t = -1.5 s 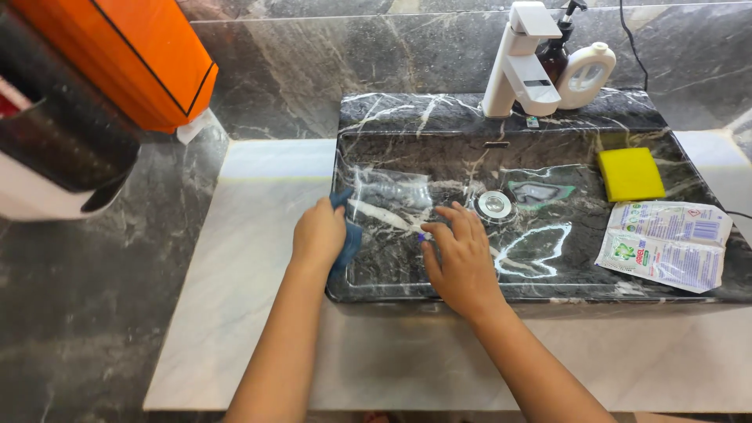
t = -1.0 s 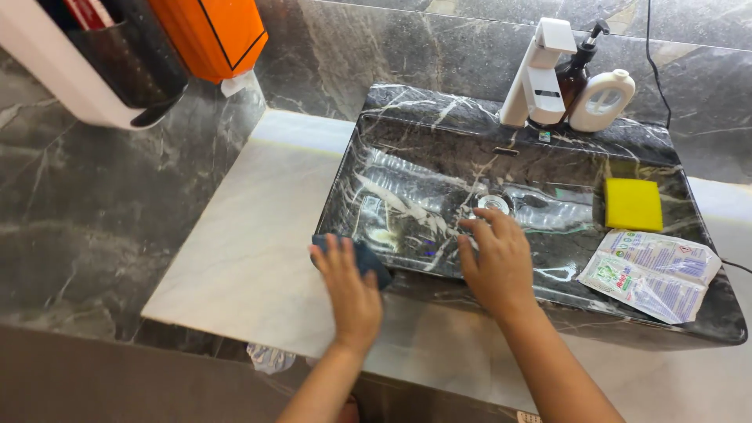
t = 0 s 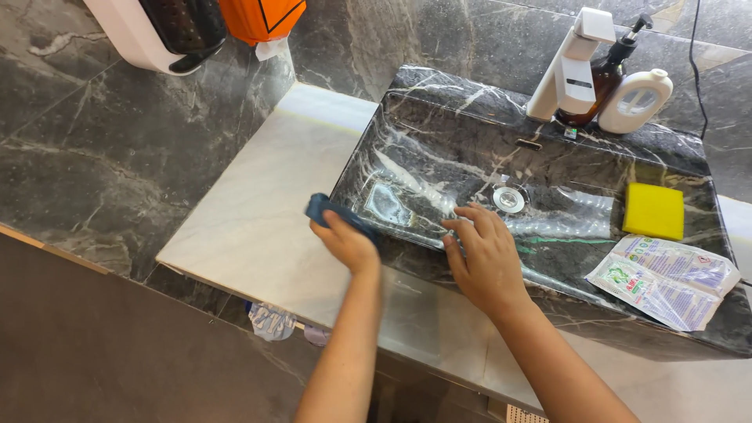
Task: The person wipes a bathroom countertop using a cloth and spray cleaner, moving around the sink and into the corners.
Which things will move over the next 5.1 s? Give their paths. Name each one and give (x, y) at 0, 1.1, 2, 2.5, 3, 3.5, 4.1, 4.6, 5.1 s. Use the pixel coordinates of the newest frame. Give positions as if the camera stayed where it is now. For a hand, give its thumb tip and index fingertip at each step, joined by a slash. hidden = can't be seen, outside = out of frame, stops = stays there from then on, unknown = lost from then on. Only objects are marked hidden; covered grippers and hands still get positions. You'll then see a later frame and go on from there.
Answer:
blue cleaning cloth: (340, 221) (397, 234) (445, 268) (334, 221) (348, 201) (320, 218) (329, 200) (345, 180) (312, 223)
left hand: (327, 210)/(317, 204) (429, 248)/(399, 224) (478, 285)/(439, 256) (321, 205)/(332, 195) (344, 183)/(361, 183) (316, 218)/(320, 197) (350, 214)/(357, 189) (366, 190)/(370, 167) (331, 238)/(343, 212)
right hand: (448, 238)/(448, 225) (477, 276)/(465, 242) (484, 277)/(477, 247) (482, 278)/(479, 250) (376, 228)/(372, 199) (337, 195)/(349, 166) (335, 190)/(353, 161) (332, 190)/(351, 160) (335, 183)/(359, 150)

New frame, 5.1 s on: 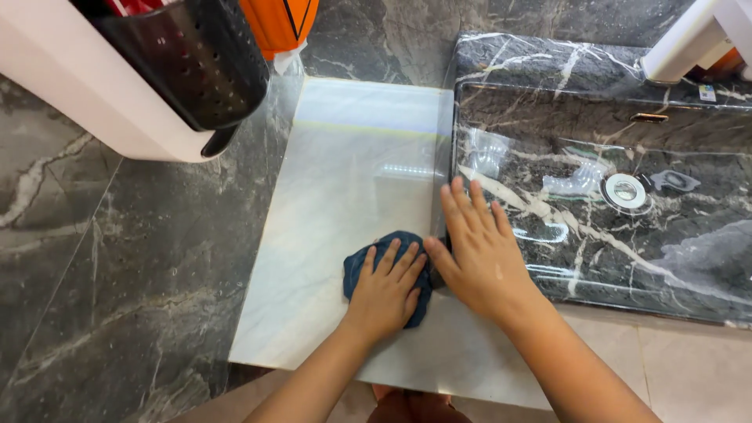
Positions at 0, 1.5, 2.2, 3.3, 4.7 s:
blue cleaning cloth: (387, 277) (362, 144) (365, 211) (374, 217) (312, 142)
left hand: (417, 291)/(422, 255) (388, 145)/(382, 119) (392, 211)/(384, 184) (400, 227)/(399, 194) (335, 140)/(323, 116)
right hand: (431, 242)/(451, 188) (427, 176)/(434, 133) (427, 174)/(440, 136) (424, 175)/(440, 127) (400, 147)/(429, 106)

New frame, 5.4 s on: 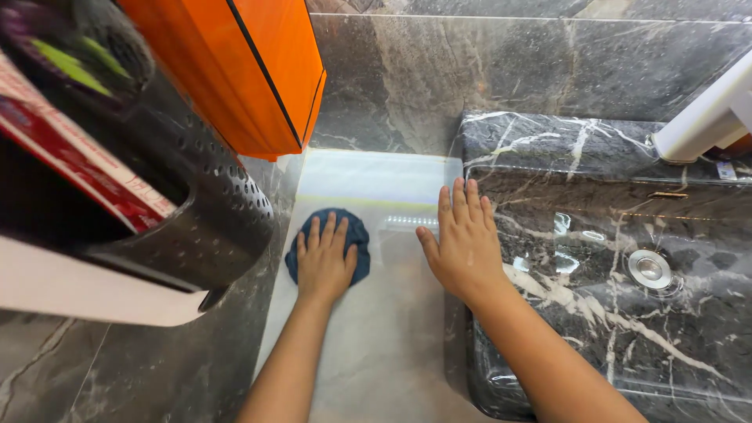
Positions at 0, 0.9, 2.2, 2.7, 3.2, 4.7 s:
blue cleaning cloth: (328, 247) (397, 270) (321, 279) (310, 336) (354, 289) (400, 389)
left hand: (353, 249)/(343, 220) (425, 275)/(417, 244) (344, 273)/(328, 247) (335, 327)/(312, 302) (381, 285)/(361, 257) (427, 397)/(421, 356)
right hand: (421, 228)/(447, 187) (430, 232)/(455, 189) (452, 343)/(465, 286) (451, 337)/(466, 281) (446, 335)/(465, 282) (481, 379)/(490, 326)

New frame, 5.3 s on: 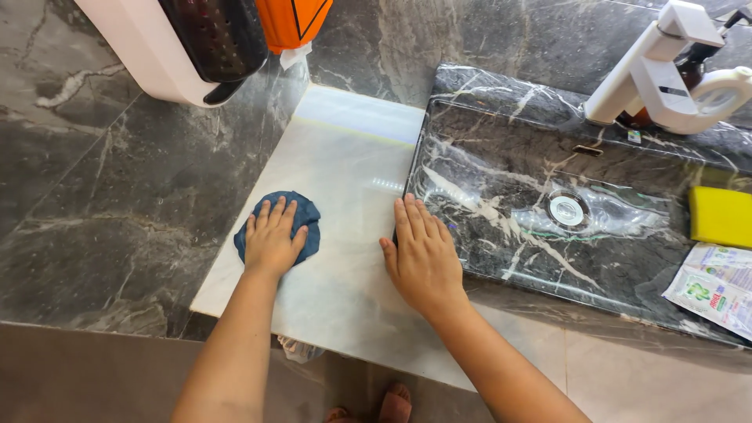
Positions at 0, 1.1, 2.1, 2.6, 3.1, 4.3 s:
blue cleaning cloth: (277, 228) (266, 256) (256, 260) (339, 306) (257, 303) (574, 402)
left hand: (304, 228)/(292, 202) (292, 253)/(278, 227) (282, 267)/(284, 238) (357, 322)/(365, 288) (286, 315)/(293, 283) outside/(615, 395)
right hand: (385, 238)/(401, 200) (380, 291)/(394, 248) (386, 267)/(398, 237) (387, 274)/(398, 239) (456, 359)/(496, 325) outside

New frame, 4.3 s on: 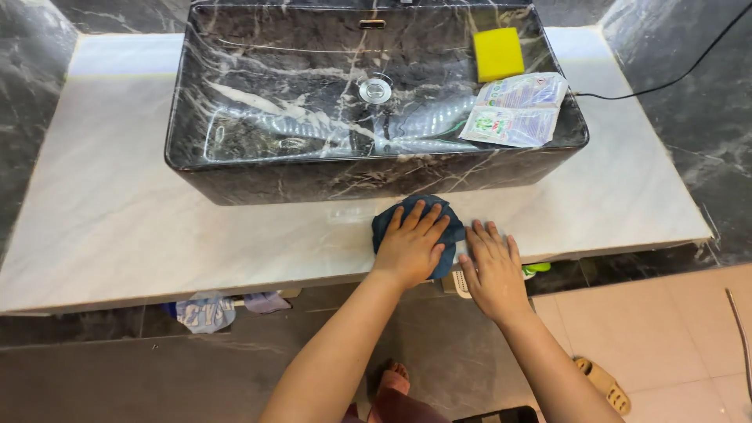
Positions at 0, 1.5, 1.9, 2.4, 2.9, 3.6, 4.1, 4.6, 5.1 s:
blue cleaning cloth: (417, 235) (438, 228) (385, 222) (454, 215) (547, 204) (549, 207) (609, 193) (582, 192) (593, 143)
left hand: (441, 246)/(445, 217) (446, 251)/(461, 226) (397, 250)/(414, 222) (470, 240)/(483, 210) (563, 221)/(569, 204) (563, 226)/(570, 199) (623, 210)/(632, 195) (598, 214)/(612, 191) (614, 153)/(618, 130)
right hand: (463, 257)/(469, 228) (443, 233)/(449, 210) (385, 235)/(394, 205) (467, 228)/(468, 205) (566, 211)/(567, 191) (565, 215)/(564, 189) (628, 199)/(631, 183) (597, 198)/(601, 179) (628, 182)/(635, 160)

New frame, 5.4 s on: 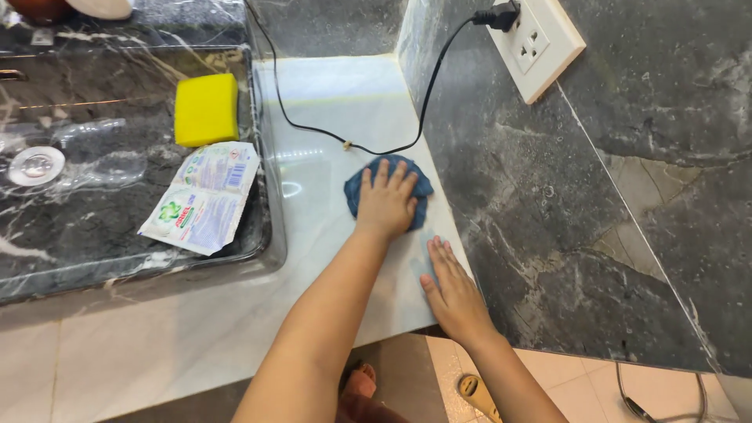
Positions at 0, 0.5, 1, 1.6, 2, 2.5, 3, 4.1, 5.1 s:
blue cleaning cloth: (388, 192) (418, 288) (408, 192) (382, 132) (363, 96) (316, 111) (320, 174) (278, 320) (141, 365)
left hand: (416, 202)/(415, 176) (442, 306)/(452, 280) (432, 205)/(437, 181) (403, 140)/(404, 118) (383, 104)/(383, 83) (340, 108)/(313, 86) (345, 171)/(314, 146) (295, 330)/(301, 303) (168, 370)/(173, 335)
right hand: (424, 277)/(434, 243) (433, 266)/(436, 233) (414, 233)/(425, 203) (396, 182)/(398, 160) (391, 184)/(396, 155) (395, 185)/(401, 159) (375, 218)/(385, 183) (349, 269)/(345, 249) (255, 330)/(254, 313)

